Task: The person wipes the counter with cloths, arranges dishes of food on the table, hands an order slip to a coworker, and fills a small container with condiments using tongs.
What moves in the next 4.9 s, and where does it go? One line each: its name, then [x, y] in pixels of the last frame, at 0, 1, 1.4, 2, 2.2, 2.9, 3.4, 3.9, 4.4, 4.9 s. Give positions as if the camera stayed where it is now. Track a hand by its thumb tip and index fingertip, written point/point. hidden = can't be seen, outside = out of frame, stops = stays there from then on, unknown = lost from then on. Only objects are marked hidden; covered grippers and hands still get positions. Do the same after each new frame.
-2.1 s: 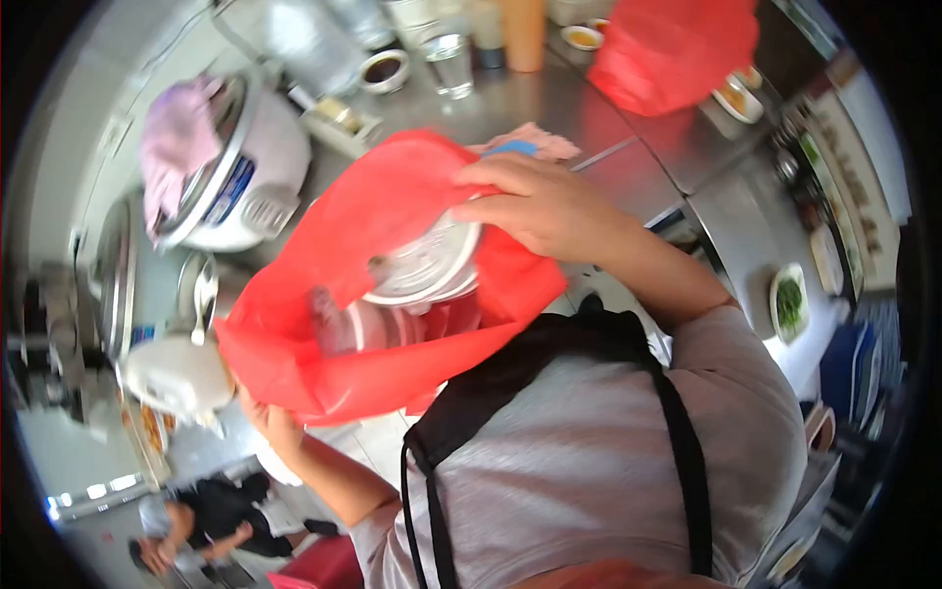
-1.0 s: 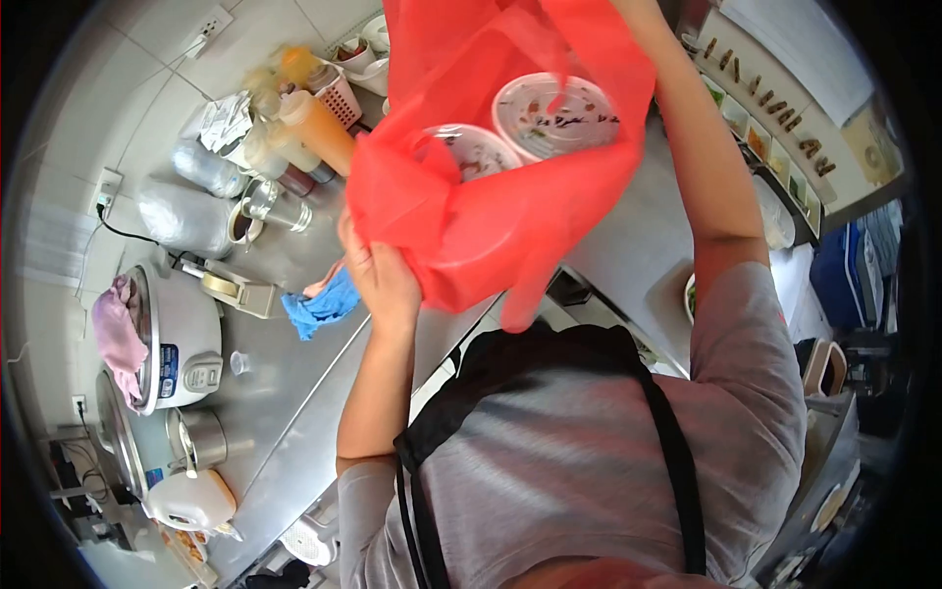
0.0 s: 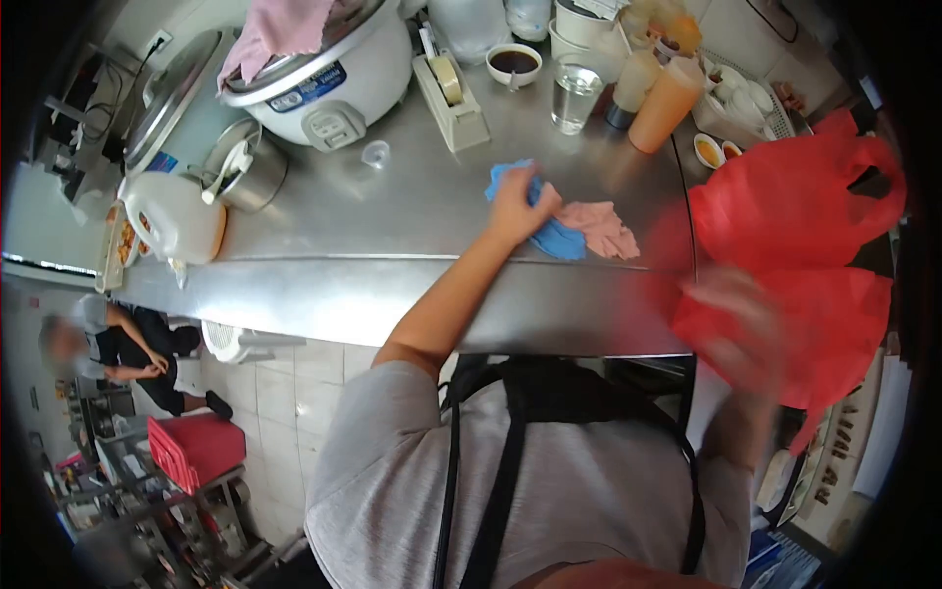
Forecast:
blue cloth: [539, 218] [523, 159] [479, 113] [427, 107] [329, 217] [257, 370] [436, 265] [580, 155] [591, 159] [591, 159]
peach cloth: [599, 228] [600, 212] [529, 148] [476, 124] [379, 205] [280, 327] [510, 279] [637, 181] [636, 140] [636, 140]
small clear plastic cup: [377, 155] [380, 150] [381, 149] [374, 151] [322, 172] [200, 351] [378, 192] [465, 109] [471, 106] [472, 103]
left hand: [557, 200]/[531, 161] [402, 131]/[374, 97] [390, 164]/[384, 141] [382, 158]/[362, 136] [332, 178]/[303, 162] [205, 347]/[181, 349] [383, 204]/[363, 174] [477, 114]/[459, 88] [483, 114]/[457, 91] [489, 113]/[462, 85]
right hand: [711, 358]/[704, 295] [558, 179]/[565, 156] [480, 153]/[496, 119] [447, 132]/[442, 122] [369, 234]/[362, 232] [268, 363]/[266, 365] [477, 304]/[469, 288] [586, 187]/[604, 159] [642, 120]/[688, 118] [558, 105]/[606, 83]

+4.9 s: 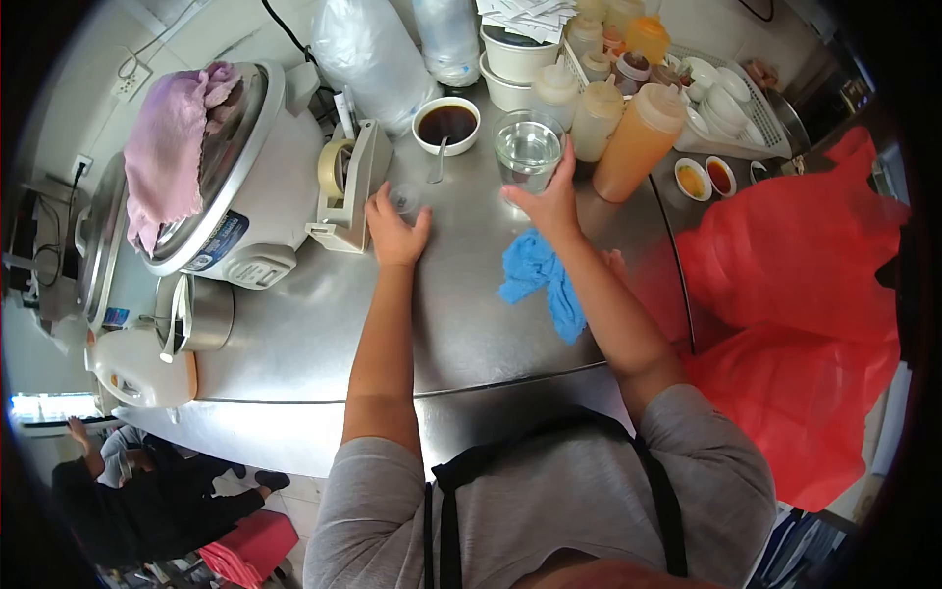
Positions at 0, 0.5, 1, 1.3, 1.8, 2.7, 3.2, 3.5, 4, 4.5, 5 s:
clear drinking glass: [527, 162] [528, 155] [525, 163] [535, 208] [637, 586] hidden hidden hidden hidden hidden hidden
metal spoon: [439, 162] [426, 155] [414, 154] [414, 154] [414, 154] [414, 154] hidden hidden hidden hidden hidden
left hand: [426, 210]/[386, 184] [433, 166]/[413, 149] [402, 234]/[364, 208] [382, 274]/[349, 258] stops
right hand: [506, 188]/[563, 139] [509, 182]/[562, 137] [508, 198]/[551, 138] [526, 284]/[556, 156] outside/[708, 529] unknown

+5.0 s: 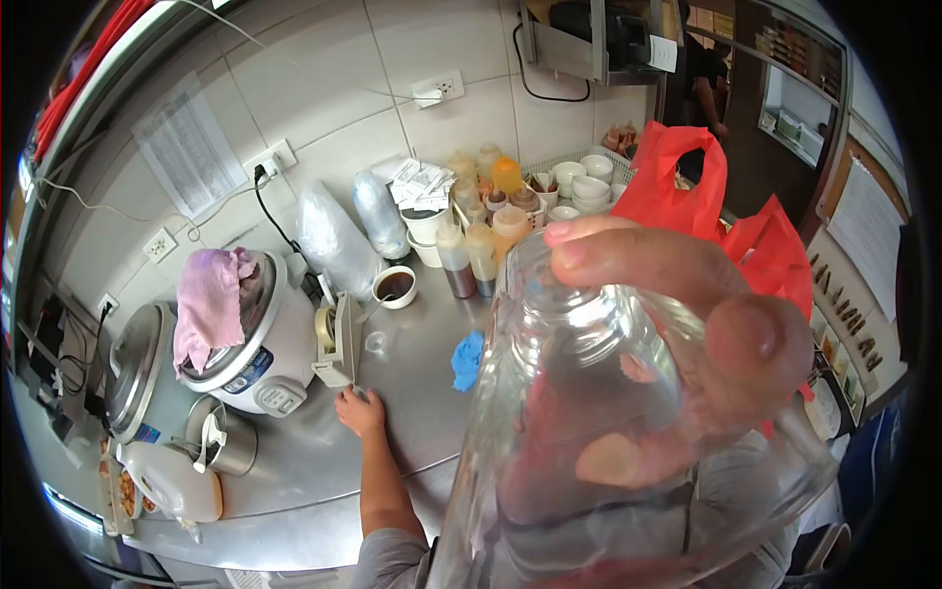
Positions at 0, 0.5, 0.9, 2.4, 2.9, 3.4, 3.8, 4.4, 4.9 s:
clear drinking glass: [611, 420] [609, 417] [608, 416] [603, 416] [583, 414] [576, 400] [529, 408] [431, 305] [427, 299]
right hand: [582, 444]/[659, 316] [585, 465]/[768, 286] [574, 470]/[804, 308] [605, 474]/[582, 301] [585, 457]/[574, 378] [618, 464]/[638, 385] [515, 445]/[467, 318] [416, 319]/[430, 274] [429, 322]/[452, 279]

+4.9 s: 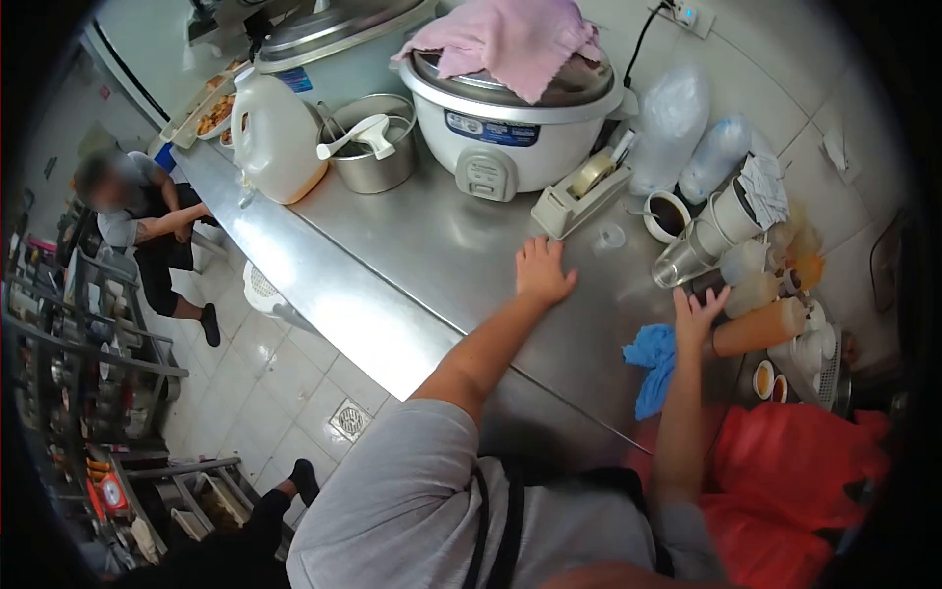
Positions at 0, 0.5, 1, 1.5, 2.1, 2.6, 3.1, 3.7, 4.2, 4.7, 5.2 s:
white plastic jug: [277, 137] [278, 140] [279, 143] [158, 182] [105, 289] [116, 309] [135, 336] hidden hidden hidden hidden
left hand: [573, 271]/[561, 243] [297, 362]/[277, 339] [228, 479]/[223, 484] [282, 494]/[291, 504] [194, 470]/[201, 480] [184, 448]/[188, 458] [142, 409]/[146, 418] [158, 412]/[163, 422] [159, 397]/[166, 408] [249, 294]/[261, 285] [270, 325]/[282, 316]
right hand: [677, 290]/[722, 286] [388, 246]/[399, 224] [236, 132]/[265, 115] [133, 161]/[138, 153] [96, 278]/[96, 272] [113, 308]/[115, 302] [134, 336]/[136, 332] [142, 359]/[143, 358] [166, 331]/[167, 328] [169, 415]/[171, 424] [201, 426]/[202, 427]

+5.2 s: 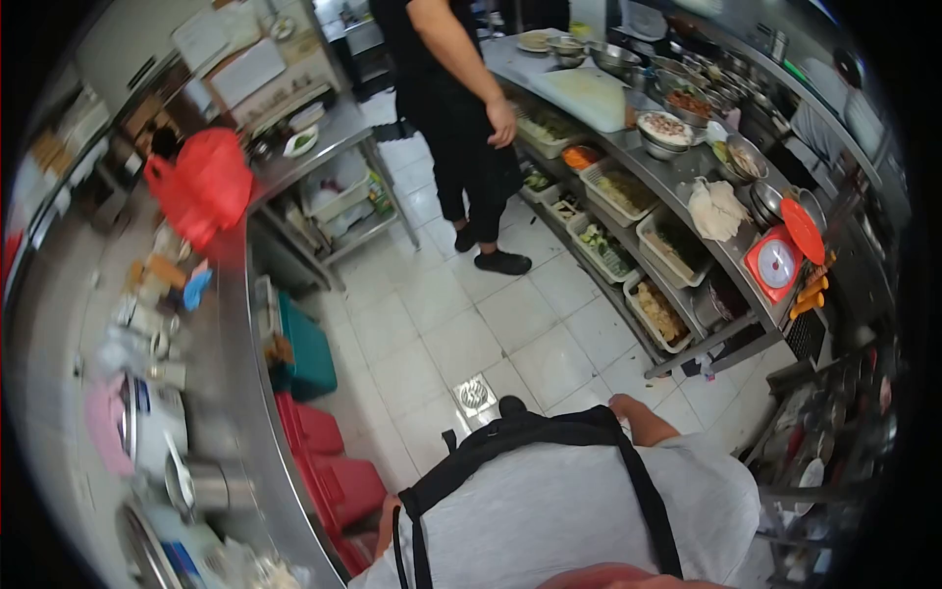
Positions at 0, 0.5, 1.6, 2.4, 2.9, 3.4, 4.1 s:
left hand: [410, 489]/[402, 492] [344, 394]/[325, 392] [200, 269]/[183, 286] [197, 275]/[190, 273] [218, 243]/[204, 248] [251, 202]/[244, 204] [286, 153]/[290, 156]
right hand: [604, 411]/[608, 410] [510, 297]/[512, 290] [360, 211]/[365, 209] [293, 132]/[295, 133] [305, 89]/[305, 89] [312, 96]/[314, 97] [320, 87]/[320, 93]

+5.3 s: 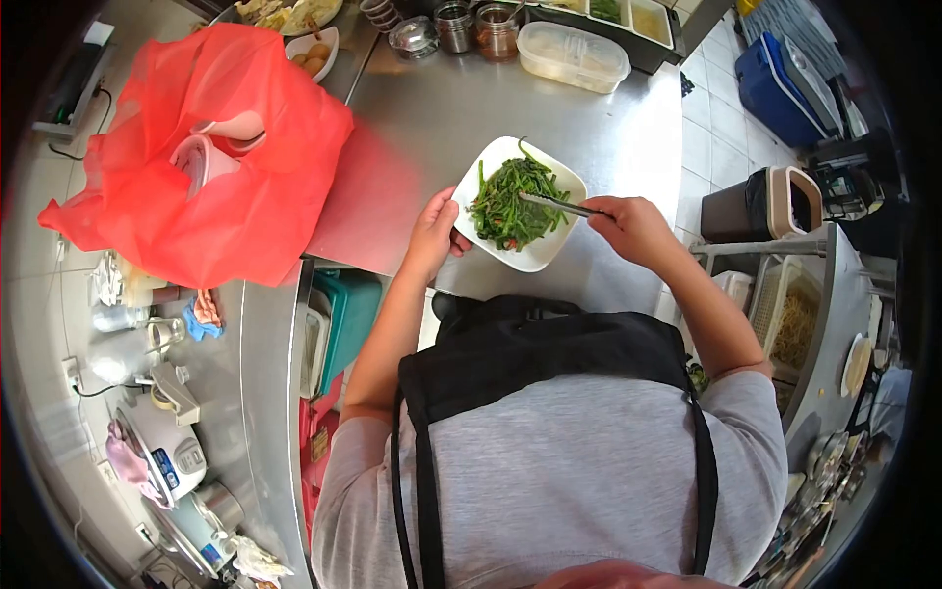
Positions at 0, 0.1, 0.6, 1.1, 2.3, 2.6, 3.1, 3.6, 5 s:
peach cloth: [206, 308] [206, 308] [206, 308] [206, 308] [206, 308] [206, 308] [206, 308] [206, 306] [181, 338]
white dish of green vegetables: [518, 203] [518, 203] [519, 204] [518, 203] [445, 243] [306, 334] [238, 408] stops
metal tongs: [562, 205] [562, 203] [567, 164] [529, 165] outside hidden hidden hidden hidden
left hand: [454, 198]/[463, 190] [454, 198]/[464, 191] [455, 201]/[464, 192] [454, 198]/[465, 192] [401, 275]/[398, 248] [298, 372]/[291, 352] [251, 435]/[246, 426] [246, 435]/[245, 428] [242, 435]/[241, 424]
right hand: [596, 220]/[589, 208] [595, 218]/[589, 206] [597, 187]/[594, 176] [570, 172]/[572, 171] [616, 6]/outside [475, 103]/[456, 86] [221, 362]/[227, 353] [205, 315]/[207, 303] [163, 317]/[170, 312]

